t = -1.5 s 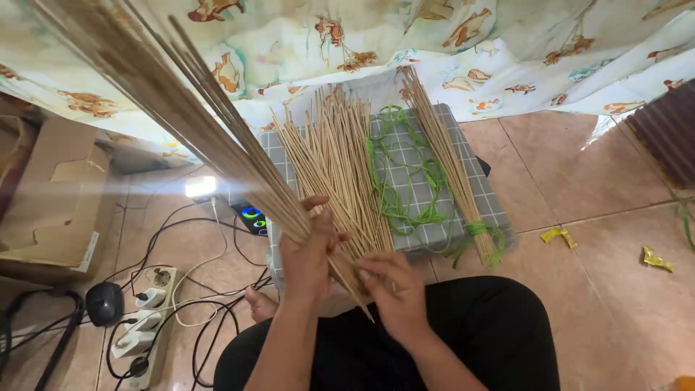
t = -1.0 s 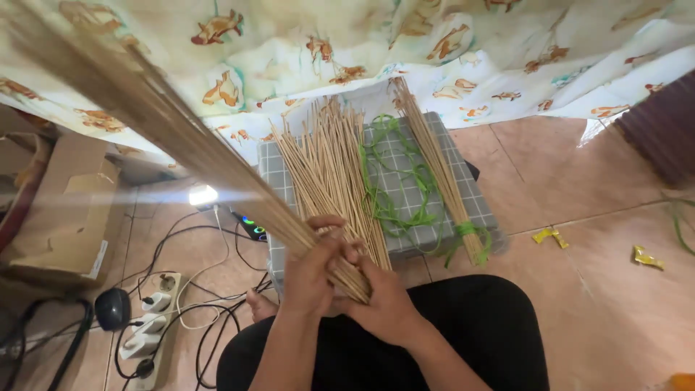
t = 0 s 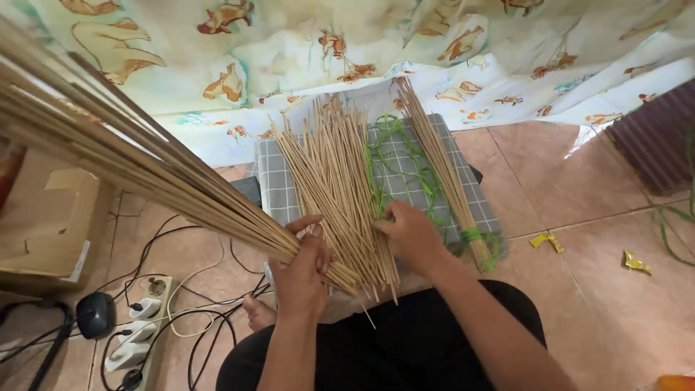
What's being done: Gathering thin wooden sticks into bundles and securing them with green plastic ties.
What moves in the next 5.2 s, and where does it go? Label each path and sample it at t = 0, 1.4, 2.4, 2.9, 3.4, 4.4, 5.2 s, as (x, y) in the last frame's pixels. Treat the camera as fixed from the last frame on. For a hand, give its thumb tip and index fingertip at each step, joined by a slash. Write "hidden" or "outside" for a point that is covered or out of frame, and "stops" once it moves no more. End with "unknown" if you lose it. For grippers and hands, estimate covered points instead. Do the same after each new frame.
bundle of thin wooden sticks: (179, 187) (320, 158) (333, 110) (310, 58) (239, 93) (205, 96) (216, 192)
green plastic tie: hidden hidden (403, 153) (496, 136) (352, 194) (533, 371) (525, 369)
left hand: (318, 229)/(319, 218) (370, 262)/(378, 250) (385, 200)/(377, 194) (327, 153)/(316, 175) (269, 204)/(261, 237) (303, 187)/(310, 197) (370, 228)/(368, 223)
right hand: (388, 224)/(378, 226) (447, 206)/(449, 182) (428, 165)/(420, 160) (568, 134)/(556, 129) (621, 292)/(620, 266) (401, 301)/(398, 240) (472, 239)/(400, 228)

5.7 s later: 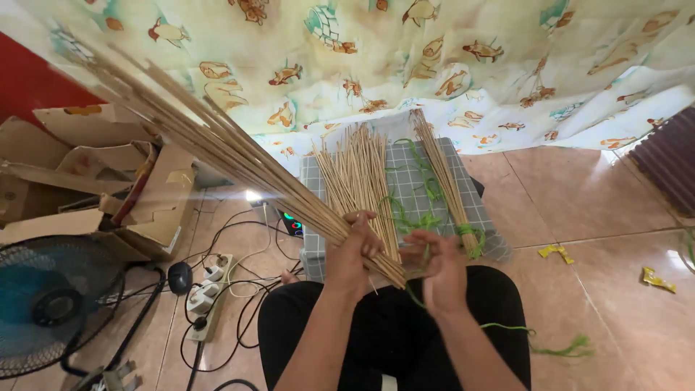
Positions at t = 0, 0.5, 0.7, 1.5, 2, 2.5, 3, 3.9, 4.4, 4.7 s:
bundle of thin wooden sticks: (266, 179) (323, 166) (327, 178) (249, 291) (316, 315) (307, 302) (338, 324) (313, 291) (289, 278) (260, 262)
green plastic tie: (494, 326) (476, 344) (482, 346) (473, 296) (473, 281) (451, 329) (440, 318) (420, 314) (456, 297) (421, 287)
left hand: (361, 213)/(373, 218) (389, 232)/(403, 241) (400, 235)/(374, 228) (354, 286)/(347, 278) (391, 307)/(389, 305) (371, 294)/(374, 288) (408, 313)/(408, 299) (388, 283)/(392, 277) (404, 287)/(395, 292) (369, 266)/(364, 273)
right hand: (451, 233)/(412, 233) (383, 290)/(390, 295) (389, 281)/(398, 288) (457, 257)/(441, 237) (460, 235)/(460, 234) (464, 299)/(469, 304) (429, 288)/(423, 281) (429, 339)/(419, 327) (439, 259)/(430, 255) (438, 331)/(429, 329)

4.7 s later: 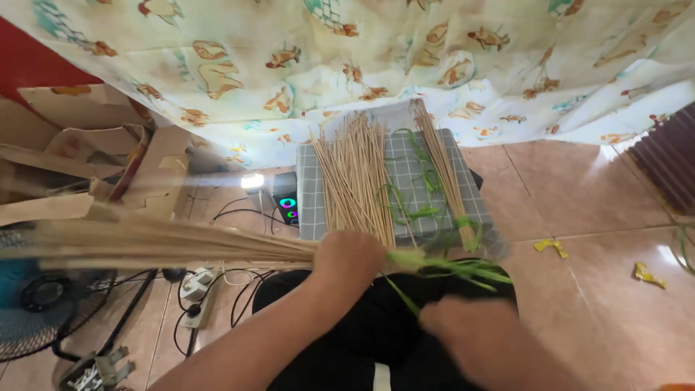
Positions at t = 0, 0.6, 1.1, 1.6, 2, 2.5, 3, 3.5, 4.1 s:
bundle of thin wooden sticks: (255, 250) (264, 249) (269, 255) (277, 270) (259, 268) (275, 288) (374, 340) (403, 308) (403, 313)
green plastic tie: (418, 277) (427, 293) (425, 297) (421, 312) (402, 284) (406, 274) (418, 273) (439, 243) (434, 257)
left hand: (366, 255)/(361, 262) (390, 279)/(381, 285) (386, 281)/(376, 287) (382, 303)/(375, 304) (373, 272)/(367, 276) (382, 257)/(377, 251) (412, 293)/(417, 258) (443, 239)/(453, 255) (436, 238)/(446, 247)
right hand: (434, 321)/(426, 319) (445, 272)/(439, 268) (454, 268)/(435, 256) (445, 279)/(432, 272) (441, 353)/(423, 340) (418, 322)/(418, 313) (439, 301)/(432, 293) (448, 274)/(443, 264) (439, 272)/(433, 260)

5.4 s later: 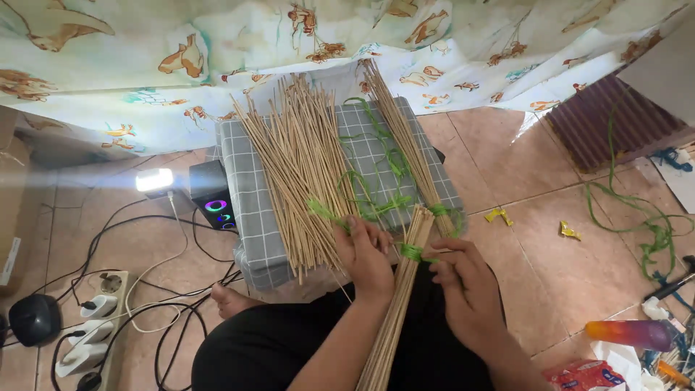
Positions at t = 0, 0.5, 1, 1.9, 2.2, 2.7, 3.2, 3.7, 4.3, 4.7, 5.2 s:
green plastic tie: (410, 252) (410, 256) (409, 254) (389, 250) (398, 240) (409, 260) (403, 267) (422, 252) (422, 247) (426, 245) (431, 242)
left hand: (351, 220)/(363, 231) (359, 227)/(374, 225) (371, 241)/(391, 264) (356, 292)/(382, 244) (271, 243)/(262, 193) (398, 244)/(397, 248) (387, 236)/(397, 244) (404, 262)/(424, 252) (423, 263)/(415, 259) (417, 252)/(423, 234) (414, 251)/(424, 241)
right hand: (440, 270)/(428, 261) (439, 268)/(425, 260) (439, 218)/(419, 239) (408, 242)/(398, 250) (412, 237)/(415, 257) (413, 253)/(398, 263) (417, 272)/(393, 275) (425, 240)/(412, 247) (433, 231)/(418, 252) (441, 214)/(432, 233) (451, 203)/(438, 220)

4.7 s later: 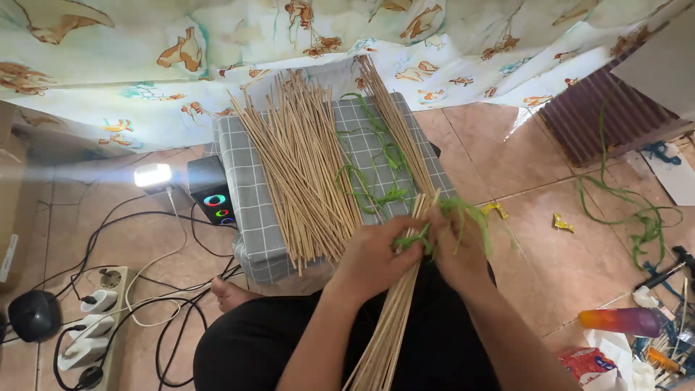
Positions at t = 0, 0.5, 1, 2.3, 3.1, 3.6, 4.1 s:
bundle of thin wooden sticks: (393, 315) (391, 315) (384, 309) (371, 309) (384, 316) (518, 193) (558, 100)
green plastic tie: (424, 237) (428, 234) (408, 241) (385, 243) (388, 240) (407, 216) (423, 195)
left hand: (414, 242)/(420, 225) (411, 242)/(422, 232) (395, 243)/(402, 246) (373, 224)/(376, 215) (373, 227)/(378, 206) (288, 193)/(294, 179) (317, 202)/(321, 193)
right hand: (437, 207)/(429, 226) (447, 196)/(435, 213) (422, 260)/(450, 225) (443, 267)/(438, 272) (400, 281)/(394, 265) (543, 223)/(551, 213) (433, 182)/(436, 171)

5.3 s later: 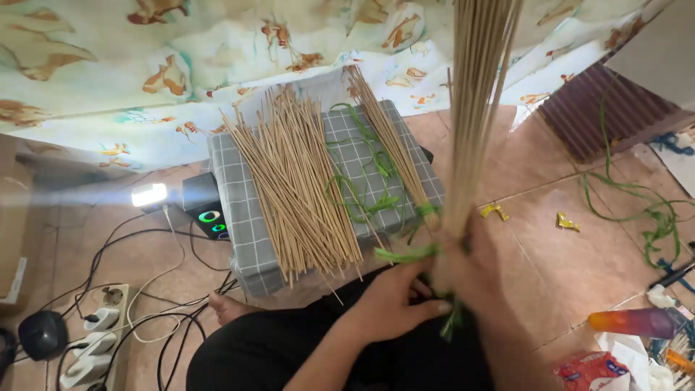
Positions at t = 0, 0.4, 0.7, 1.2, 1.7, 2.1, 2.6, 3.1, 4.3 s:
bundle of thin wooden sticks: (470, 130) (475, 190) (433, 152) (408, 141) (400, 142) stops
green plastic tie: (434, 266) (487, 278) (454, 241) (444, 219) (430, 197) stops
left hand: (435, 307)/(432, 261) (360, 243)/(355, 224) (347, 239)/(341, 221) (292, 228)/(277, 209) (305, 218)/(294, 203) (300, 219)/(274, 195) (300, 221)/(275, 190) (293, 223)/(273, 189) (295, 224)/(262, 196)
right hand: (442, 239)/(456, 202) (493, 252)/(502, 224) (447, 202)/(449, 179) (419, 188)/(432, 176) (331, 244)/(331, 226) (314, 257)/(308, 242) (314, 255)/(315, 229) (313, 260)/(316, 229) (310, 264)/(314, 233)

